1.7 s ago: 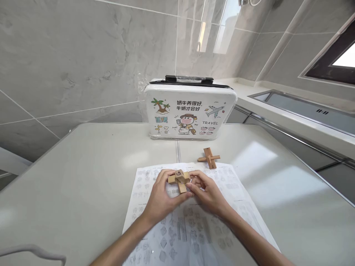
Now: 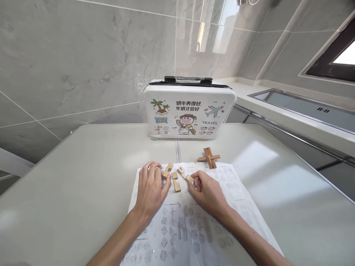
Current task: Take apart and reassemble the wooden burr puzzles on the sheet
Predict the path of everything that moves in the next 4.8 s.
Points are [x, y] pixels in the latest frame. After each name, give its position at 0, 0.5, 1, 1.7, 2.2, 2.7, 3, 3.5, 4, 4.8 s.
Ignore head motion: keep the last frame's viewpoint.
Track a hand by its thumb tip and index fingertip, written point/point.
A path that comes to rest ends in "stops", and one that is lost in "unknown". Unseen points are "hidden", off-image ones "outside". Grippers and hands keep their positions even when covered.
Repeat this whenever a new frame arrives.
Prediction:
light wooden C-notched block: [168, 171] [168, 178] [167, 183] [169, 179] [154, 176] [138, 173] stops
light wooden notched block: [176, 183] [176, 183] [177, 183] [174, 189] [150, 177] [147, 175] stops
light wooden block with round mark: [185, 175] [185, 177] [183, 180] [177, 187] [154, 174] [152, 172] stops
brown wooden slat with side notch: [209, 157] [209, 157] [209, 157] [209, 157] [209, 157] [209, 157] [208, 156] [208, 156] [199, 158] [186, 185]
brown wooden slat with side notch: [211, 159] [211, 159] [211, 159] [211, 159] [211, 159] [211, 159] [211, 157] [211, 158] [200, 160] [186, 189]
brown wooden slat with closed slot: [210, 159] [210, 159] [210, 159] [210, 159] [210, 159] [210, 159] [210, 157] [209, 157] [199, 162] [183, 188]
left hand: [168, 175]/[165, 179] [169, 182]/[166, 184] [171, 186]/[171, 168] [182, 191]/[182, 182] [155, 175]/[158, 170] [168, 179]/[170, 167] [186, 197]/[188, 192] [191, 207]/[188, 211] [186, 194]/[186, 196] [195, 211]/[183, 169]
right hand: [190, 183]/[193, 183] [191, 186]/[196, 187] [190, 189]/[194, 189] [187, 189]/[184, 186] [187, 187]/[184, 186] [189, 177]/[190, 182] [206, 162]/[203, 166] [209, 162]/[209, 160] [198, 167]/[198, 175] [193, 183]/[202, 193]

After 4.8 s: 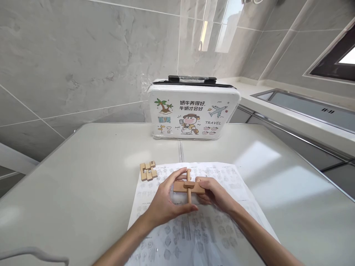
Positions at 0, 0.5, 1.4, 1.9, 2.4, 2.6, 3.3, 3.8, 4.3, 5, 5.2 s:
brown wooden slat with side notch: [189, 185] [188, 182] [188, 181] [188, 183] [190, 187] [190, 188] [187, 184] [189, 183] [188, 185] [198, 168] [195, 164]
brown wooden slat with side notch: [189, 188] [187, 186] [186, 185] [186, 186] [187, 186] [187, 186] [184, 189] [185, 188] [183, 187] [179, 179] [175, 169]
brown wooden slat with closed slot: [186, 187] [182, 186] [181, 186] [181, 186] [181, 188] [180, 188] [178, 187] [179, 187] [179, 189] [180, 181] [177, 175]
left hand: [199, 210]/[187, 169] [198, 203]/[186, 168] [197, 202]/[186, 169] [197, 203]/[185, 170] [196, 205]/[188, 169] [196, 207]/[189, 169] [198, 207]/[185, 169] [198, 204]/[184, 170] [196, 203]/[182, 168] [191, 191]/[176, 165] [184, 179]/[174, 167]
right hand: [197, 182]/[205, 193] [193, 179]/[198, 191] [193, 178]/[195, 189] [193, 178]/[193, 189] [194, 181]/[193, 191] [195, 181]/[192, 190] [194, 181]/[189, 184] [193, 184]/[191, 185] [197, 181]/[191, 177] [204, 169]/[201, 176] [201, 168]/[201, 172]

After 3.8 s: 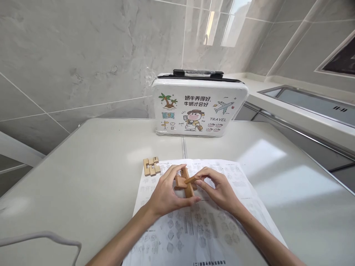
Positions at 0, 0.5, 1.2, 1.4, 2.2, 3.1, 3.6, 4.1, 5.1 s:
brown wooden slat with side notch: [192, 179] [191, 180] [202, 164] [198, 160] [194, 173] [192, 170] [192, 170] [195, 167] [199, 164]
brown wooden slat with side notch: [187, 184] [187, 182] [182, 175] [179, 164] [182, 167] [189, 180] [190, 181] [191, 177] [191, 176]
brown wooden slat with closed slot: [182, 183] [182, 184] [183, 177] [180, 170] [175, 170] [184, 181] [181, 181] [180, 177] [181, 173]
left hand: [201, 200]/[187, 166] [199, 199]/[186, 164] [194, 187]/[180, 161] [188, 174]/[177, 162] [170, 159]/[183, 164] [177, 165]/[192, 176] [177, 169]/[187, 176] [181, 172]/[190, 170] [183, 170]/[183, 173]
right hand: [196, 180]/[194, 181] [200, 177]/[194, 173] [208, 165]/[204, 172] [204, 164]/[204, 168] [196, 174]/[199, 178] [195, 179]/[191, 181] [196, 179]/[194, 183] [198, 176]/[195, 180] [206, 164]/[206, 169]

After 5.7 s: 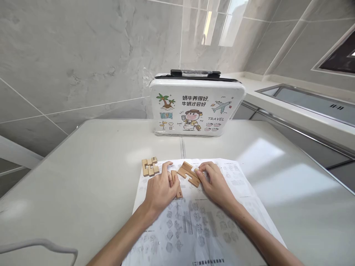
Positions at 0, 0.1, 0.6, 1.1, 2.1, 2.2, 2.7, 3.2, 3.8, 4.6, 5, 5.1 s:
brown wooden slat with side notch: [191, 170] [191, 170] [190, 175] [188, 178] [176, 162] stops
brown wooden slat with side notch: [188, 177] [188, 177] [185, 180] [185, 177] [170, 161] [168, 163] stops
brown wooden slat with closed slot: [176, 184] [177, 184] [178, 183] [181, 183] [165, 163] [161, 166] stops
left hand: [175, 176]/[173, 164] [175, 175]/[173, 165] [183, 179]/[181, 170] [190, 188]/[191, 170] [179, 173]/[174, 173] [181, 177]/[174, 180] [178, 176]/[174, 184] [185, 191]/[180, 199] [185, 194]/[180, 202] [185, 193]/[181, 202] [186, 191]/[181, 200] [182, 183]/[178, 192]
right hand: [198, 170]/[199, 175] [197, 171]/[199, 177] [197, 176]/[197, 185] [193, 180]/[191, 184] [191, 180]/[188, 174] [191, 180]/[188, 174] [192, 179]/[189, 174] [195, 177]/[191, 179] [194, 177]/[191, 180] stops

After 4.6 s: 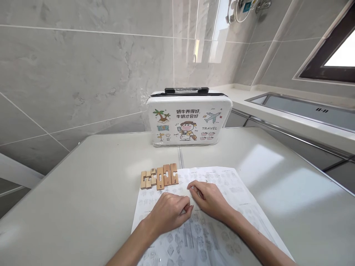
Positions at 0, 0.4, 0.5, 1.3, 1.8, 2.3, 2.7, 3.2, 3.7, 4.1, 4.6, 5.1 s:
light wooden C-notched block: [143, 180] [143, 180] [143, 180] [143, 180] [143, 180] [143, 180] [143, 180] [173, 203] [185, 193] [186, 191] stops
light wooden notched block: [148, 180] [148, 180] [148, 180] [150, 178] [151, 177] [163, 191] [178, 209] stops
light wooden block with round mark: [154, 177] [154, 177] [154, 177] [152, 175] [156, 178] [186, 211] [185, 211] [188, 197] [195, 183] [194, 184] [194, 188] [188, 188]
left hand: [186, 204]/[182, 213] [186, 202]/[182, 212] [182, 193]/[178, 203] [162, 178]/[156, 168] [169, 184]/[159, 168] [203, 233]/[197, 196] [184, 229]/[180, 195] [181, 224]/[179, 196] [194, 213]/[184, 183] [195, 207]/[185, 182] [196, 206]/[185, 182] [196, 205]/[184, 179]
right hand: [192, 189]/[189, 192] [192, 189]/[189, 192] [192, 189]/[189, 192] [192, 188]/[189, 192] [192, 188]/[188, 192] [193, 190]/[188, 191] [190, 198]/[187, 195] [189, 193]/[189, 191] [197, 176]/[195, 179] [198, 176]/[200, 181] [194, 180]/[191, 181] [192, 187]/[195, 188]

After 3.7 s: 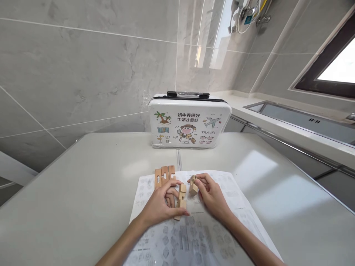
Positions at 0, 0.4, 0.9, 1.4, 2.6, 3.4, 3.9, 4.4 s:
light wooden C-notched block: [183, 196] [184, 194] [184, 194] [184, 193] [188, 199] [185, 193] [181, 188] [178, 186]
light wooden notched block: [177, 212] [177, 212] [177, 212] [177, 212] [177, 212] [177, 212] [177, 212] [181, 205]
light wooden block with round mark: [194, 186] [193, 186] [192, 191] [186, 191] [187, 193] [184, 186] [179, 182] [176, 181]
left hand: [191, 216]/[182, 186] [193, 210]/[183, 184] [193, 209]/[183, 184] [194, 208]/[182, 181] [196, 214]/[187, 187] [192, 203]/[183, 183] [179, 183]/[178, 178] [177, 180]/[176, 177]
right hand: [195, 179]/[193, 182] [196, 179]/[198, 184] [193, 183]/[189, 184] [190, 190]/[193, 191] [194, 183]/[197, 209] [191, 187]/[188, 186] [186, 197]/[186, 188] [184, 219]/[182, 196]

